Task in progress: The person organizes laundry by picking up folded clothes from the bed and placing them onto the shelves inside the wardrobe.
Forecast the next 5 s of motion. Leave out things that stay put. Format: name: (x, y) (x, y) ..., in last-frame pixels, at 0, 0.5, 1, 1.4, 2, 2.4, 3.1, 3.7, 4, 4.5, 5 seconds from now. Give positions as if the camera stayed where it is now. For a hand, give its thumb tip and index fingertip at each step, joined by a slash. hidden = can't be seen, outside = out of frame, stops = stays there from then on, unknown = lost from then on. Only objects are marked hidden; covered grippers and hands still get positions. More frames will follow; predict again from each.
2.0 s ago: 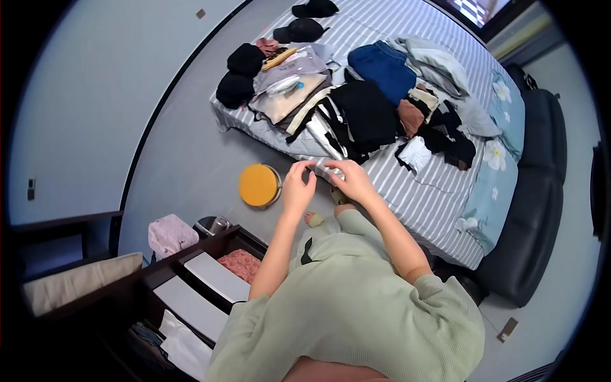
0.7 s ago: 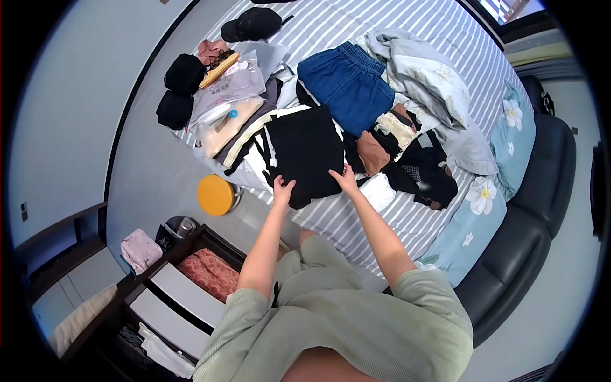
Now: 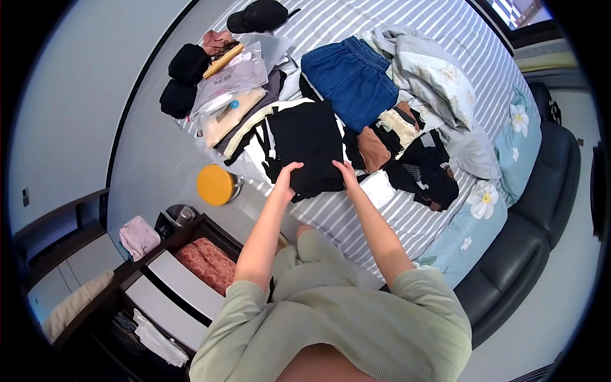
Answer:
folded black garment: (307, 148) (304, 175) (257, 206) (184, 244) (144, 304) (138, 314) (128, 329) (127, 357) (130, 376) outside outside
left hand: (301, 163)/(304, 163) (280, 192)/(289, 189) (237, 239)/(247, 225) (182, 281)/(179, 253) (147, 326)/(144, 307) (149, 328)/(147, 319) (138, 345)/(141, 341) (146, 370)/(154, 369) outside outside outside
right hand: (334, 161)/(334, 160) (327, 180)/(320, 180) (282, 188)/(273, 183) (212, 200)/(199, 192) (147, 287)/(147, 276) (142, 303)/(139, 293) (113, 298)/(119, 298) (108, 339)/(103, 341) (108, 359)/(104, 362) (111, 380)/outside outside

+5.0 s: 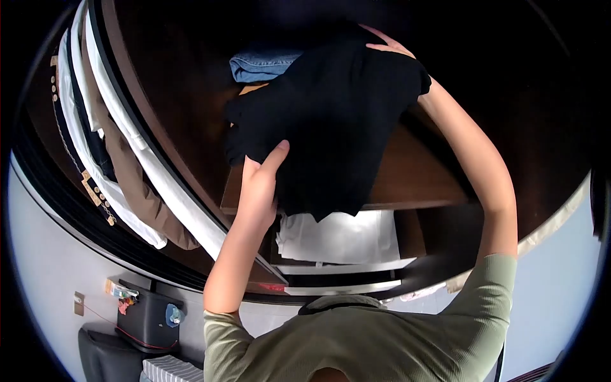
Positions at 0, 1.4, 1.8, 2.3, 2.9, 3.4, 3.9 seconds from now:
folded black garment: (329, 117) (289, 61) (306, 69) (290, 72) (290, 72) (290, 72) hidden
left hand: (286, 140)/(276, 124) (249, 71)/(268, 42) (275, 87)/(274, 51) (298, 157)/(298, 127) (295, 254)/(301, 249) (368, 319)/(380, 316) outside
right hand: (368, 44)/(354, 29) (311, 82)/(292, 57) (352, 100)/(334, 73) (333, 147)/(324, 126) (379, 260)/(378, 233) (415, 334)/(423, 315) outside

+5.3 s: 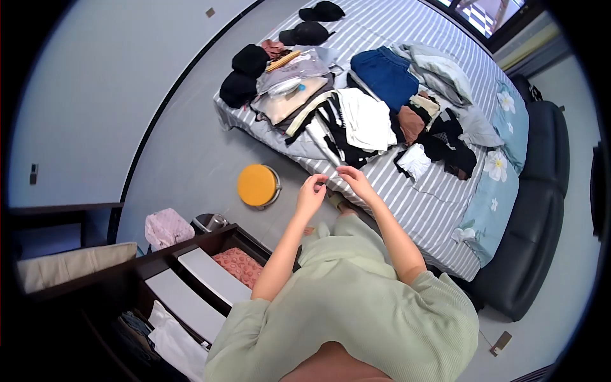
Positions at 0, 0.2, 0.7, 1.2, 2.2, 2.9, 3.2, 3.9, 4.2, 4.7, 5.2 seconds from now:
folded white shorts: (366, 119) (366, 119) (368, 115) (368, 111) (370, 118) (352, 127) (309, 136) (228, 248) (186, 281) (173, 355) outside
left hand: (323, 187)/(326, 177) (339, 174)/(342, 167) (366, 144)/(362, 139) (366, 128)/(352, 122) (362, 132)/(359, 131) (350, 150)/(343, 141) (314, 170)/(303, 152) (225, 292)/(222, 269) (202, 336)/(194, 307) (202, 374)/(190, 378) outside
right hand: (341, 176)/(337, 169) (361, 165)/(357, 161) (380, 139)/(385, 134) (379, 129)/(382, 129) (381, 130)/(382, 135) (362, 131)/(357, 123) (330, 115)/(314, 124) (213, 207)/(210, 214) (178, 244)/(176, 244) (156, 326)/(156, 317) (129, 368)/(127, 362)

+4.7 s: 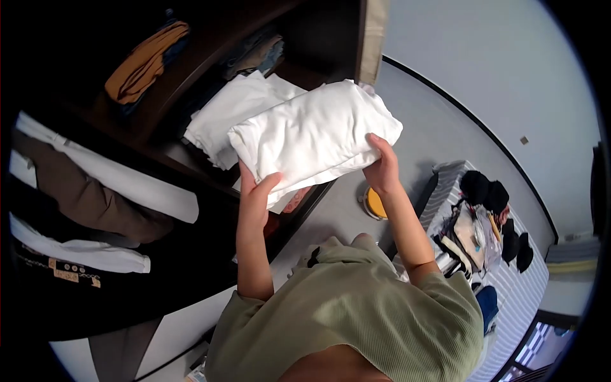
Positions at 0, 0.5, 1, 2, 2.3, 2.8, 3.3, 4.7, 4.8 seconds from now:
folded white shorts: (313, 137) (237, 76) (221, 13) (166, 59) (160, 61) (161, 60) (176, 57) stops
left hand: (279, 175)/(251, 143) (194, 120)/(155, 98) (188, 40)/(152, 27) (145, 79)/(133, 62) (166, 74)/(151, 60) (169, 89)/(159, 72) (224, 125)/(214, 109) (446, 236)/(453, 229) (450, 246)/(455, 239)
right hand: (372, 134)/(359, 123) (297, 50)/(290, 45) outside (200, 36)/(184, 19) (188, 57)/(168, 50) (208, 52)/(191, 41) (284, 94)/(271, 79) (466, 272)/(477, 261) (466, 283)/(476, 274)

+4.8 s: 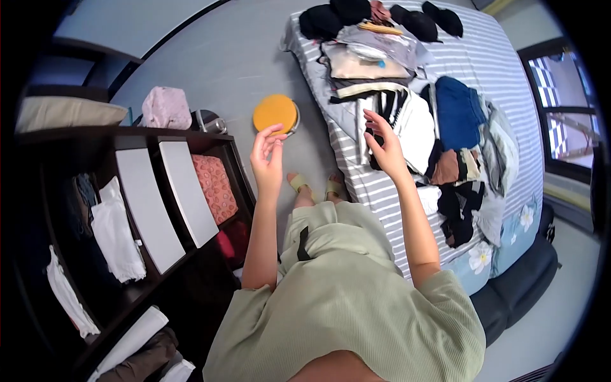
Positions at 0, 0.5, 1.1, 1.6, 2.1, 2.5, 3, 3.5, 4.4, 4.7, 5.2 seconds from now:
folded white garment: (415, 131) (415, 131) (415, 131) (415, 131) (416, 131) (419, 131) (412, 151) (391, 149) (316, 155) (255, 169) (154, 192)
left hand: (278, 141)/(278, 126) (338, 127)/(341, 117) (358, 120)/(363, 114) (388, 133)/(391, 127) (404, 144)/(399, 133) (404, 135)/(396, 133) (402, 145)/(403, 143) (395, 147)/(390, 137) (277, 164)/(271, 138) (198, 189)/(201, 171) (138, 232)/(131, 208)
right hand: (367, 135)/(367, 112) (411, 158)/(417, 142) (411, 156)/(417, 143) (422, 156)/(430, 149) (421, 155)/(426, 157) (428, 155)/(427, 152) (407, 175)/(406, 172) (379, 180)/(383, 167) (376, 149)/(357, 132) (301, 143)/(286, 130) (179, 203)/(175, 172)

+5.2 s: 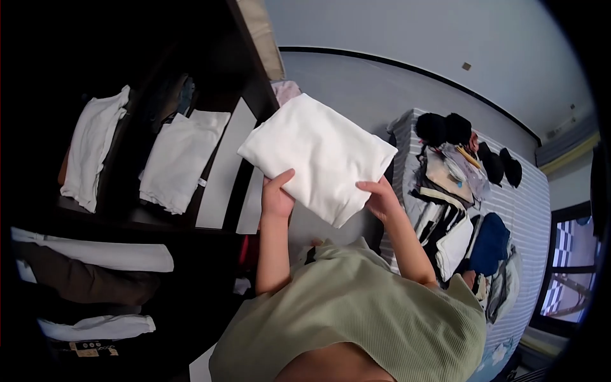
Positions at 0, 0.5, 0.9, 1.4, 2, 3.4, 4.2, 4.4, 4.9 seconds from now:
folded white shorts: (93, 148) (93, 148) (93, 148) (93, 148) (93, 148) (93, 148) (87, 146) (95, 144) (102, 131)
folded white garment: (318, 158) (272, 180) (224, 152) (153, 102) (91, 103) (48, 131) stops
left hand: (286, 173)/(283, 149) (235, 193)/(242, 170) (187, 171)/(198, 160) (169, 146)/(126, 149) (73, 145)/(61, 116) (44, 152)/(40, 148) (106, 145)/(87, 140) (110, 157)/(91, 144) (91, 174)/(77, 155)
right hand: (362, 183)/(356, 160) (332, 135)/(297, 139) (259, 121)/(226, 99) (188, 70)/(161, 55) (121, 91)/(105, 57) (59, 118)/(59, 108) (87, 126)/(81, 119) (91, 125)/(95, 119) (102, 111)/(87, 127)

